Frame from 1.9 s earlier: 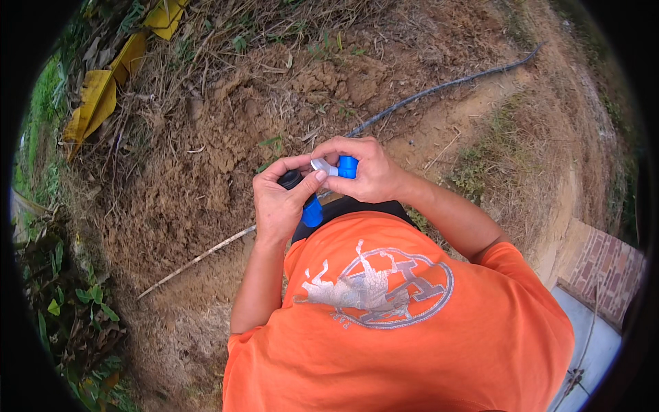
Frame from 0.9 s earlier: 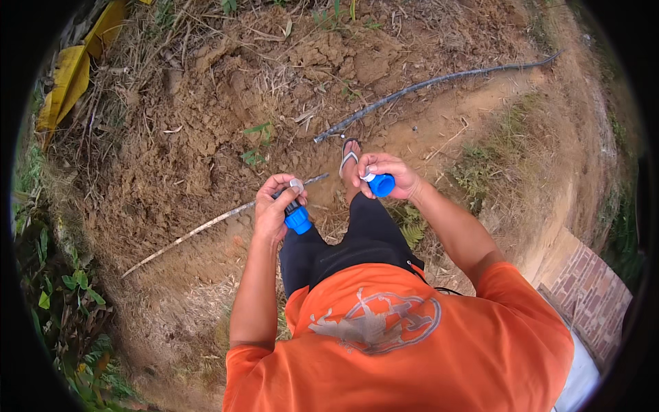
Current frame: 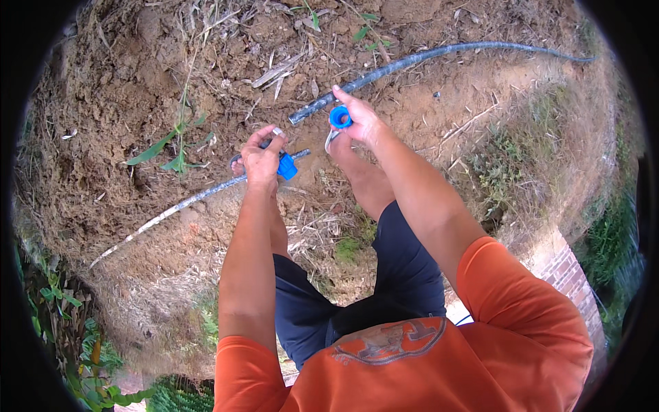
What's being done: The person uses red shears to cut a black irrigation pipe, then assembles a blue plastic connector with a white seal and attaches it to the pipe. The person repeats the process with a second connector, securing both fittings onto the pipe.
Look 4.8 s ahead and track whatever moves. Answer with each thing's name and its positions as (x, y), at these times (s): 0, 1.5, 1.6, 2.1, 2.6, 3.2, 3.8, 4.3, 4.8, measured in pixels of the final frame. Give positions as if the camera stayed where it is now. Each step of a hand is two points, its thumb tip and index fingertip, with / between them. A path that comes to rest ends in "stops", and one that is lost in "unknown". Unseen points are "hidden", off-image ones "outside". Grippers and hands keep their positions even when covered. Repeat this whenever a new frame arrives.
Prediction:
black pipe connector with blue cap: (282, 164) (392, 214) (412, 214) (504, 281) (540, 331) (493, 315) (530, 277) (517, 337) (513, 312)
blue compression nut: (341, 117) (447, 137) (462, 138) (516, 190) (534, 222) (554, 237) (556, 247) (575, 255) (557, 238)
white grip ring: hidden (454, 110) (472, 109) (529, 158) (551, 189) (569, 209) (570, 220) (590, 230) (572, 212)
translucent seal ring: (278, 133) (403, 139) (408, 138) (529, 239) (562, 296) (536, 250) (552, 270) (560, 283) (569, 270)
black irrigation pipe: (422, 56) (510, 61) (519, 59) (547, 79) (554, 95) (564, 100) (565, 105) (574, 113) (567, 106)
left hand: (284, 138)/(275, 130) (415, 146)/(394, 100) (423, 153)/(396, 103) (533, 239)/(556, 161) (562, 292)/(596, 231) (539, 261)/(549, 214) (539, 262)/(572, 227) (570, 278)/(565, 266) (578, 245)/(571, 205)
right hand: (336, 86)/(334, 101) (447, 71)/(436, 82) (468, 69)/(452, 81) (537, 129)/(514, 128) (567, 154)/(549, 154) (583, 173)/(572, 188) (587, 181)/(577, 197) (612, 191)/(595, 205) (595, 177)/(569, 180)

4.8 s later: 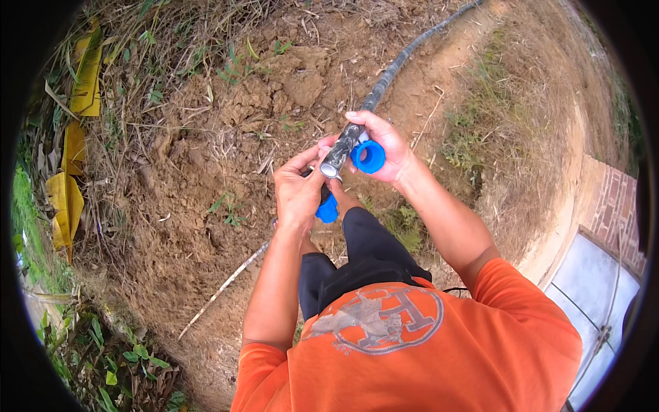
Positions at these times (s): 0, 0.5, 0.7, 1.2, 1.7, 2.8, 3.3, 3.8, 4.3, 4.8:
black pipe connector with blue cap: (324, 200) (317, 204) (318, 205) (314, 200) (319, 196) (319, 189) (320, 195) (318, 190) (328, 183) (306, 170)
blue compression nut: (368, 156) (363, 154) (356, 152) (348, 150) (342, 152) (340, 154) (339, 159) (332, 157) (344, 155) (338, 150)
white grip ring: (364, 137) (361, 134) (355, 131) (350, 131) hidden hidden hidden hidden hidden hidden
translucent seal ring: (312, 166) (310, 159) (311, 163) (312, 158) (315, 156) (316, 153) (315, 154) (304, 153) (317, 157) (310, 148)
black irrigation pipe: (392, 70) (391, 70) (386, 70) (382, 69) (382, 68) (373, 68) (371, 73) (374, 72) (378, 66) (375, 65)
left hand: (331, 152)/(330, 141) (314, 167)/(307, 150) (313, 172)/(305, 157) (308, 167)/(302, 153) (314, 165)/(304, 155) (322, 150)/(315, 141) (324, 149)/(318, 149) (307, 148)/(302, 136) (330, 162)/(318, 137) (320, 139)/(299, 118)
right hand: (353, 111)/(333, 131) (352, 108)/(345, 127) (341, 107)/(340, 119) (337, 104)/(334, 113) (333, 104)/(333, 115) (329, 106)/(329, 125) (331, 111)/(328, 129) (329, 106)/(324, 124) (338, 109)/(332, 125) (329, 97)/(323, 113)

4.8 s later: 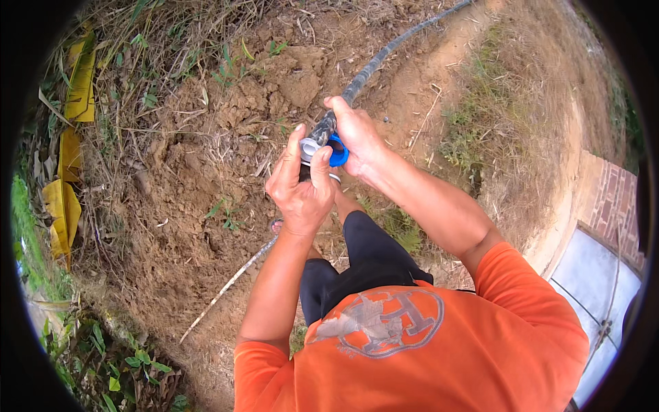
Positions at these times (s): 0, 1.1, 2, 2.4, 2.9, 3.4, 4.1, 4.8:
black pipe connector with blue cap: (305, 174) (303, 197) (297, 201) (308, 210) (303, 207) (302, 203) (299, 193) (302, 196)
blue compression nut: (337, 151) (329, 150) (342, 155) (346, 160) (362, 193) (374, 176) (341, 153) (338, 152)
white grip ring: hidden (329, 129) (339, 136) (341, 140) (352, 166) (350, 168) (313, 157) (310, 150)
translucent seal ring: (309, 150) (292, 155) (276, 162) (297, 171) (300, 166) (299, 162) (291, 151) (291, 152)
black irrigation pipe: (374, 63) (364, 68) (371, 68) (379, 67) (376, 85) (377, 82) (380, 64) (381, 63)
left hand: (319, 141)/(297, 120) (309, 161)/(290, 133) (276, 159)/(281, 155) (301, 168)/(307, 156) (306, 163)/(317, 154) (303, 159)/(315, 148) (292, 147)/(307, 139) (292, 147)/(310, 146)
right hand: (327, 97)/(321, 113) (313, 104)/(313, 116) (323, 110)/(324, 118) (327, 115)/(328, 129) (349, 172)/(341, 163) (349, 181)/(346, 169) (323, 162)/(302, 148) (323, 153)/(306, 142)

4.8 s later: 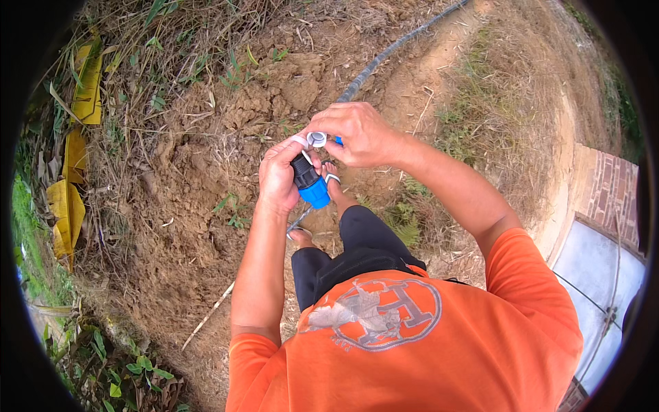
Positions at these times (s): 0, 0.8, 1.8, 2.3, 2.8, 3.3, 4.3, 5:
black pipe connector with blue cap: (309, 181) (322, 172) (306, 158) (303, 159) (299, 165) (300, 168) (289, 184) hidden
blue compression nut: (340, 140) (346, 128) (324, 121) (318, 118) (317, 121) (322, 127) (339, 132) (328, 149)
white grip ring: (316, 139) (320, 128) (293, 114) (288, 113) (288, 118) (295, 124) (286, 148) (342, 167)
translucent seal ring: (299, 142) (307, 131) (287, 118) (284, 117) (281, 126) (287, 127) (280, 154) (337, 173)
black irrigation pipe: (374, 64) (380, 55) (378, 51) (371, 50) (369, 51) (372, 53) (374, 68) (372, 68)
left hand: (300, 137)/(315, 137) (312, 130)/(322, 121) (289, 113)/(293, 106) (285, 115)/(282, 104) (282, 124)/(276, 111) (290, 124)/(290, 111) (290, 150)/(296, 137) (336, 168)/(330, 153)
right hand: (327, 142)/(312, 131) (330, 134)/(316, 118) (313, 87)/(307, 96) (307, 87)/(302, 94) (307, 93)/(303, 97) (310, 98)/(305, 104) (323, 108)/(324, 111) (322, 107)/(316, 116)

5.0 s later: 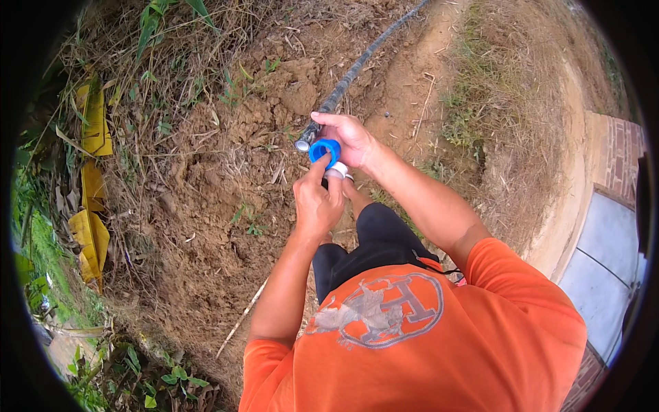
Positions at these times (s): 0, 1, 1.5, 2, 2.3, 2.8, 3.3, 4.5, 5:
black pipe connector with blue cap: hidden (303, 178) (293, 170) (315, 165) (311, 171) (324, 178) (316, 189) (301, 170) (319, 189)
blue compression nut: (324, 152) (292, 146) (279, 142) (298, 132) (302, 125) (313, 124) (318, 132) stops
white grip ring: (339, 169) (315, 159) (301, 151) (324, 146) (322, 152) (324, 145) (304, 151) (311, 145) (310, 149)
translucent seal ring: (335, 175) (311, 166) (300, 158) (324, 154) (319, 160) (320, 151) (298, 158) (309, 156) (304, 161)
black irrigation pipe: (356, 67) (363, 58) (363, 52) (370, 50) (369, 49) (370, 51) (367, 59) (364, 62) (365, 64)
left hand: (333, 171)/(326, 156) (308, 160)/(298, 148) (302, 152)/(292, 141) (320, 150)/(296, 138) (316, 158)/(277, 132) (321, 145)/(297, 126) (298, 152)/(297, 153) (305, 152)/(296, 143) (306, 157)/(300, 145)
right hand: (313, 113)/(309, 122) (311, 108)/(309, 117) (307, 101)/(304, 111) (306, 105)/(303, 115) (307, 100)/(303, 108) (310, 98)/(309, 110) (312, 108)/(312, 112) stops

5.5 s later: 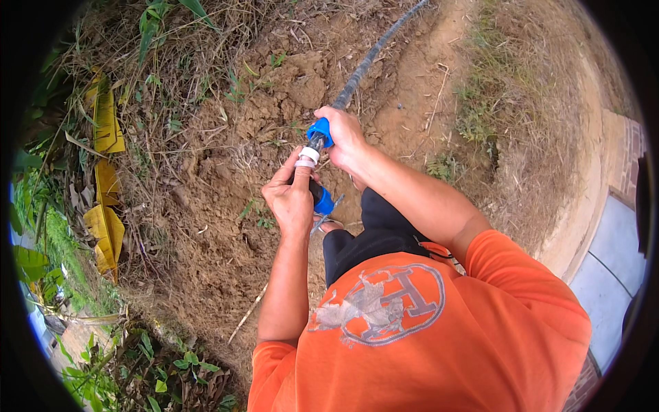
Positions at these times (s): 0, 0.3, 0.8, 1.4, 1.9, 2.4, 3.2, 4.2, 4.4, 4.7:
black pipe connector with blue cap: (318, 195) (320, 194) (325, 181) (316, 167) (316, 173) hidden hidden hidden (322, 191) (320, 203)
blue compression nut: (320, 133) (323, 134) (334, 113) (349, 103) (345, 102) (347, 105) (343, 108) (350, 120) (354, 122) (358, 122)
white grip ring: (309, 154) (311, 156) (316, 140) (326, 141) (324, 144) (329, 145) (323, 149) (337, 153) (340, 155) (346, 157)
translucent seal ring: (305, 164) (307, 164) (312, 146) (324, 150) (328, 161) (335, 163) (331, 166) (347, 163) (342, 182) (329, 185)
black irrigation pipe: (366, 63) (365, 64) (370, 51) (380, 46) (380, 47) (378, 52) (373, 57) (377, 68) stops
left hand: (307, 162)/(301, 147) (307, 162)/(302, 147) (310, 144)/(310, 136) (320, 147)/(317, 134) (329, 151)/(309, 129) (335, 154)/(315, 130) (330, 157)/(310, 135) (345, 161)/(324, 144) (341, 173)/(320, 177) (333, 179)/(325, 186)
right hand: (317, 110)/(321, 115) (318, 111)/(321, 115) (338, 85)/(333, 95) (346, 80)/(345, 85) (345, 80)/(344, 84) (346, 83)/(344, 87) (339, 89)/(339, 91) (346, 99)/(347, 103) (347, 99)/(347, 103) (352, 102)/(353, 106)

